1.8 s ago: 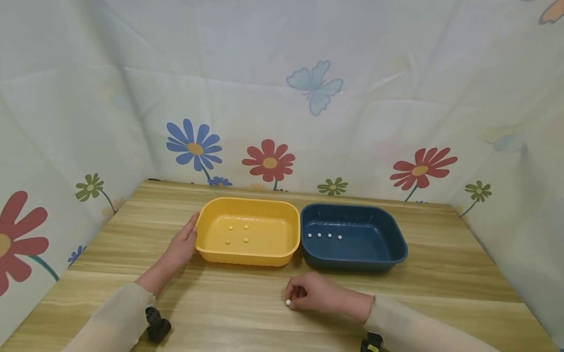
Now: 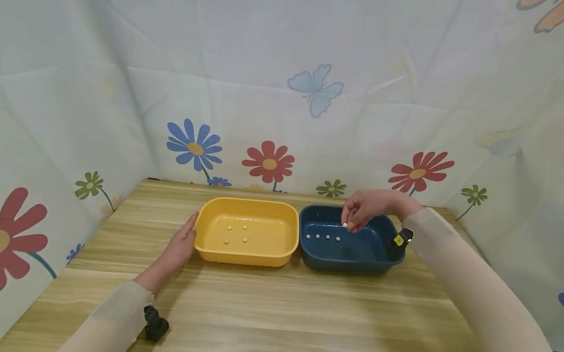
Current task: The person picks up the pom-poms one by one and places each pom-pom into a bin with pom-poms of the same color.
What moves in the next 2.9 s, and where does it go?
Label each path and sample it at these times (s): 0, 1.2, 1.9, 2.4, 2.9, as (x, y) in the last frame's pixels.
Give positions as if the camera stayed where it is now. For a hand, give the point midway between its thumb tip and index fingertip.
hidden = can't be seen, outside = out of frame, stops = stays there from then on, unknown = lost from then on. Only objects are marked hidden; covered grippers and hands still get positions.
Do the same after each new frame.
small white pom-pom: (345, 225) (345, 231) (349, 237) (348, 238) hidden
right hand: (338, 225) (338, 230) (343, 236) (342, 238) unknown

